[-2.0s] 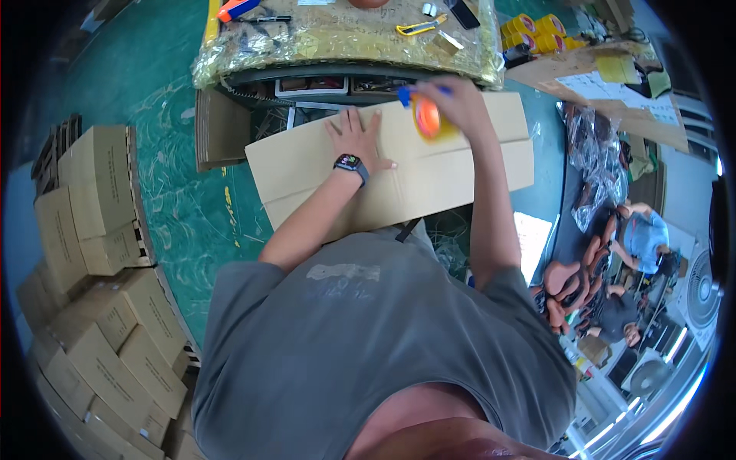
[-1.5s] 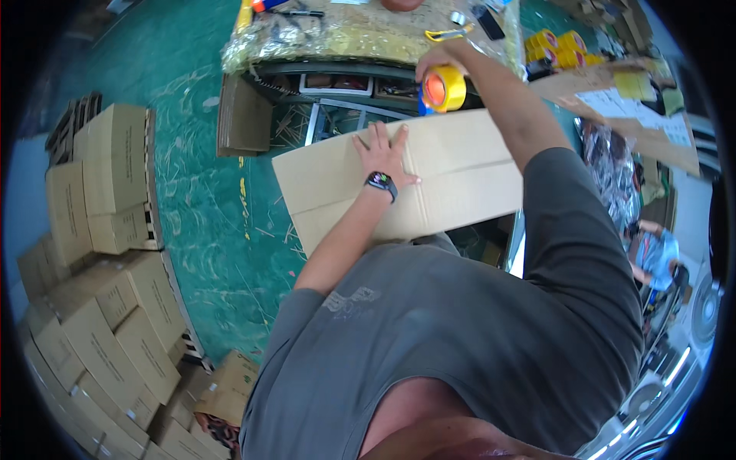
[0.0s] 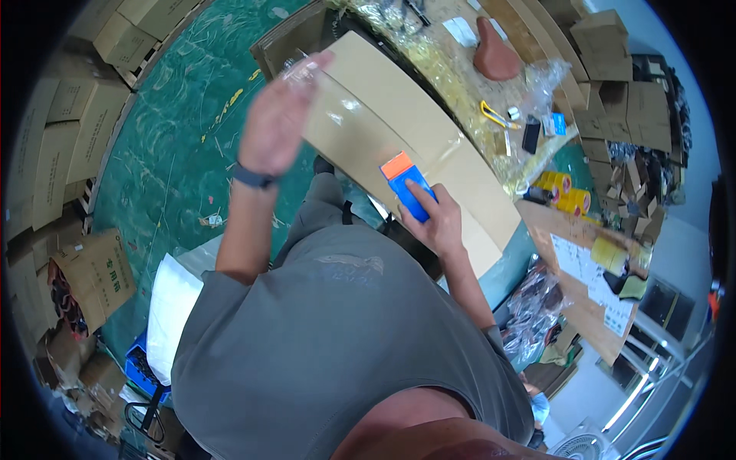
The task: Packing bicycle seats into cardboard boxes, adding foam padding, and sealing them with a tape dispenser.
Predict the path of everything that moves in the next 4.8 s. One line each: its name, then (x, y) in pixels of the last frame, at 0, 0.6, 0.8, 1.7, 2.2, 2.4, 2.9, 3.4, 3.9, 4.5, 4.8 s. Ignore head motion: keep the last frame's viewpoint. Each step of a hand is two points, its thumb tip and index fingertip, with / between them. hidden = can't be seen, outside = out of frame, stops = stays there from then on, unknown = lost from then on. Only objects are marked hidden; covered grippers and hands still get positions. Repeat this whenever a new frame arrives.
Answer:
blue and orange tape dispenser: (407, 184) (382, 114) (475, 204) (479, 239) (519, 163) stops
long cardboard box: (403, 149) (406, 151) (410, 169) (435, 182) (412, 165) (404, 157) (476, 82) (429, 154) (431, 164) stops
bagged brown bicycle seat: hidden hidden hidden hidden hidden hidden hidden hidden (516, 357) (521, 347) (519, 313)
left hand: (306, 82)/(330, 66) (342, 54)/(322, 65) (343, 51)/(314, 58) (457, 182)/(452, 149) (354, 80)/(325, 50) (325, 55)/(294, 53) outside (327, 93)/(343, 118) (411, 193)/(410, 192) (494, 310)/(500, 295) (484, 293)/(509, 287)
right hand: (404, 208)/(409, 181) (390, 123)/(392, 108) (482, 214)/(481, 198) (482, 243)/(485, 236) (527, 185)/(535, 177) (504, 227)/(491, 239) (520, 342)/(525, 327) (482, 261)/(470, 245) (459, 283)/(463, 276) (495, 326)/(488, 327) (507, 356)/(519, 357)

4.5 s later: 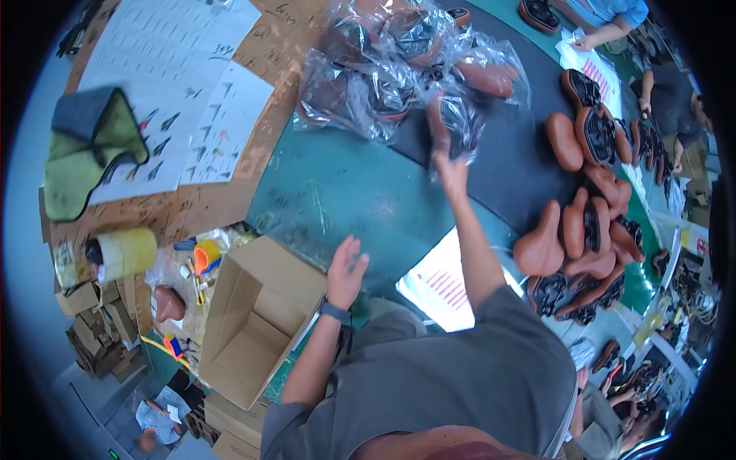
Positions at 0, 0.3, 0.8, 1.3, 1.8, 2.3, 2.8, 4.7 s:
bagged brown bicycle seat: (453, 124) (365, 184) (354, 261) (243, 335) (270, 343) (253, 333) stops
bagged brown bicycle seat: (489, 76) (473, 88) (508, 104) (268, 315) (260, 343) (250, 328) (234, 305) (264, 340)
bagged brown bicycle seat: (331, 98) (331, 98) (331, 98) (331, 98) (331, 98) (331, 98) (303, 160) (245, 312)
bagged brown bicycle seat: (386, 92) (386, 92) (386, 92) (386, 92) (386, 92) (386, 92) (386, 92) (273, 287)
left hand: (365, 257)/(346, 237) (369, 222)/(341, 192) (387, 282)/(359, 250) (273, 343)/(274, 340) (279, 342)/(277, 339) (250, 336)/(238, 329) (313, 191)/(276, 180) (289, 331)/(279, 323)
right hand: (433, 158)/(442, 161) (495, 114)/(493, 85) (486, 145)/(488, 142) (281, 323)/(270, 309) (251, 337)/(257, 334) (294, 173)/(309, 156) (334, 193)/(349, 192) (272, 322)/(272, 317)

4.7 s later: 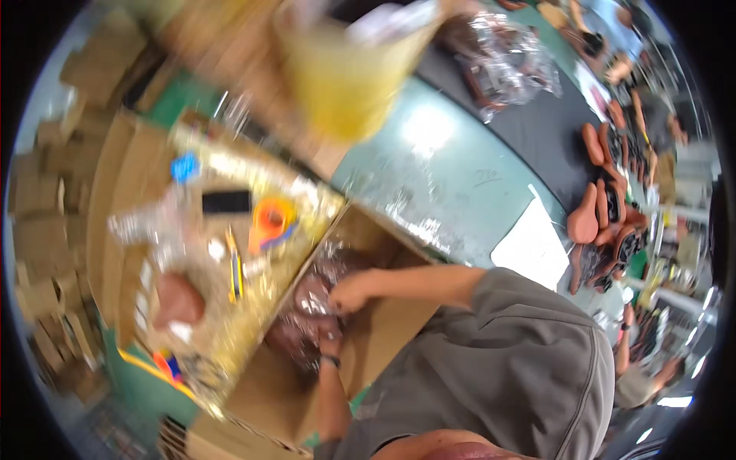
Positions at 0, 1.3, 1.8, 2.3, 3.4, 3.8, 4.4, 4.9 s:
white foam sheet: hidden hidden hidden hidden (473, 442) (468, 436) (462, 441) (501, 278)
bagged brown bicycle seat: (306, 338) hidden (320, 320) stops
bagged brown bicycle seat: (489, 75) (511, 205) (371, 263) (365, 229) hidden hidden hidden hidden
bagged brown bicycle seat: (466, 32) (418, 57) (469, 190) (458, 169) (449, 165) stops
left hand: (338, 325)/(322, 316) (496, 256)/(459, 215) (388, 301)/(376, 280) (371, 247)/(370, 243) (479, 402)/(489, 397) (455, 393)/(466, 387) (498, 415)/(510, 409) (335, 342)/(335, 320)
right hand: (348, 309)/(344, 303) (477, 74)/(478, 43) (480, 230)/(494, 187) (460, 218)/(474, 194) (464, 402)/(477, 403) (459, 425)/(470, 423) (478, 459)/(483, 454) (422, 401)/(435, 390)

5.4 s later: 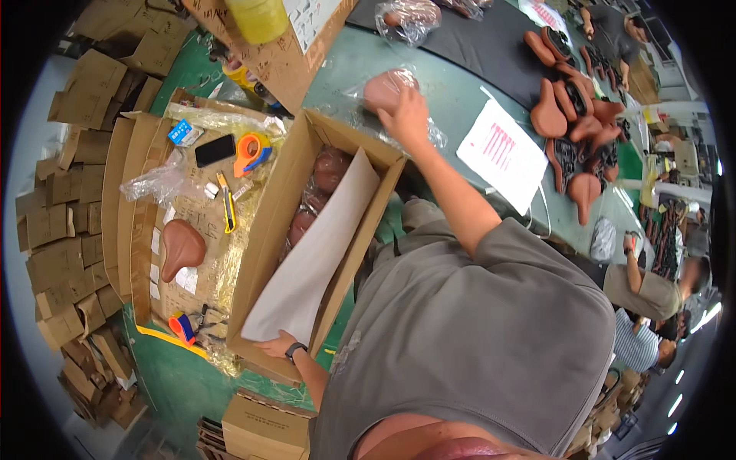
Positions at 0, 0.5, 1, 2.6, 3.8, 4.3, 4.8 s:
white foam sheet: (316, 253) (349, 232) stops
bagged brown bicycle seat: (389, 92) (328, 145) (324, 297) (302, 305) hidden (296, 299) (296, 299)
bagged brown bicycle seat: (406, 17) (406, 17) (391, 26) (309, 281) hidden (305, 271) (305, 271)
bagged brown bicycle seat: hidden hidden hidden hidden (347, 120) (378, 172) (320, 236)
bagged brown bicycle seat: hidden hidden hidden hidden outside (414, 70) (320, 200)
left hand: (278, 331)/(255, 340) (374, 139)/(352, 135) (340, 319)/(314, 315) (289, 313)/(276, 309) (372, 125)/(342, 127) (367, 188)/(353, 176) (320, 239)/(316, 228)
right hand: (377, 117)/(394, 87) (399, 67)/(405, 62) (404, 43)/(408, 17) (348, 277)/(341, 273) (438, 8)/(458, 2) (440, 110)/(429, 101) (343, 216)/(340, 198)

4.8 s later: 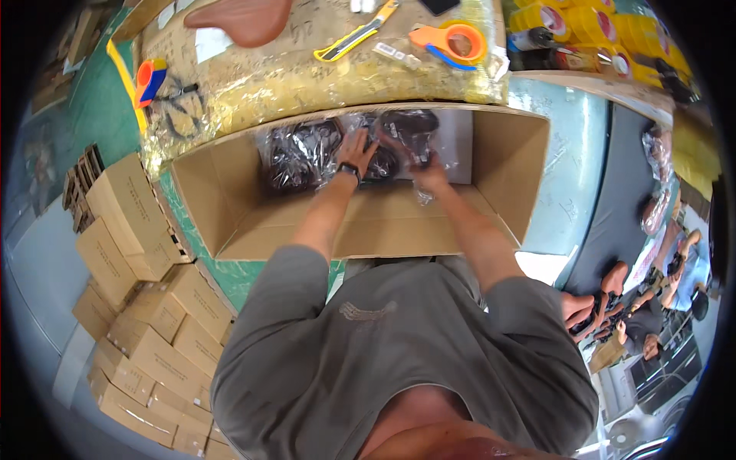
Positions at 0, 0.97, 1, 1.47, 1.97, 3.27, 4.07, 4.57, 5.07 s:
bagged brown bicycle seat: (411, 136) hidden hidden hidden (396, 146) (396, 146) (396, 146) (396, 146) hidden
bagged brown bicycle seat: (655, 210) (652, 203) (650, 206) (591, 193) (574, 216) (436, 141) (436, 141) (436, 141) hidden
bagged brown bicycle seat: (658, 155) (658, 155) (658, 155) (658, 155) (639, 168) (555, 330) (278, 140) (296, 168) hidden
left hand: (368, 158)/(376, 145) (605, 206)/(621, 185) (609, 206)/(628, 188) (572, 184)/(596, 178) (557, 245)/(550, 222) (490, 372)/(528, 320) (311, 169)/(300, 161) (325, 151)/(305, 146) (510, 311)/(507, 304)
right hand: (408, 170)/(423, 155) (641, 208)/(639, 213) (639, 209)/(638, 215) (664, 183)/(683, 184) (615, 177)/(636, 185) (554, 345)/(545, 323) (443, 317)/(454, 306) (445, 322)/(450, 319) (516, 320)/(517, 328)

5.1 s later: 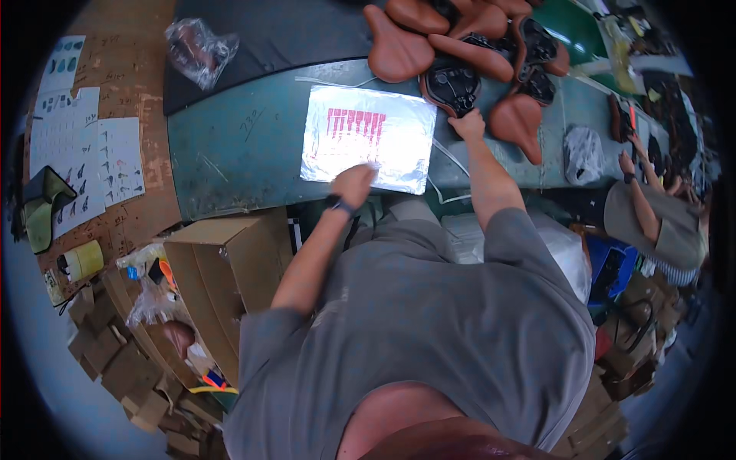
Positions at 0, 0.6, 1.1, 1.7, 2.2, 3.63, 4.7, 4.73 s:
brown bicycle seat with black underside: (451, 86) (461, 147) (452, 168) (366, 113) (410, 97) (208, 56) (175, 92) (175, 92)
brown bicycle seat with black underside: (517, 121) (517, 121) (517, 121) (517, 121) (517, 121) (517, 117) (479, 191) (478, 188)
clear plastic bag with red print: (368, 138) (373, 137) (376, 138) (361, 151) (337, 137) (196, 68) (171, 101) (171, 101)
clear plastic bag with red print: hidden hidden hidden hidden hidden (378, 111) (327, 140) (318, 139)
left hand: (371, 172)/(366, 175) (420, 153)/(414, 146) (410, 145)/(408, 146) (375, 144)/(379, 146) (351, 140)/(353, 137) (154, 98)/(150, 104) (291, 132)/(292, 137) (280, 133)/(281, 137)
right hand: (451, 119)/(474, 110) (453, 184)/(474, 176) (460, 191)/(452, 196) (384, 137)/(378, 137) (415, 153)/(414, 132) (526, 134)/(546, 121) (472, 210)/(472, 208) (471, 210)/(472, 207)

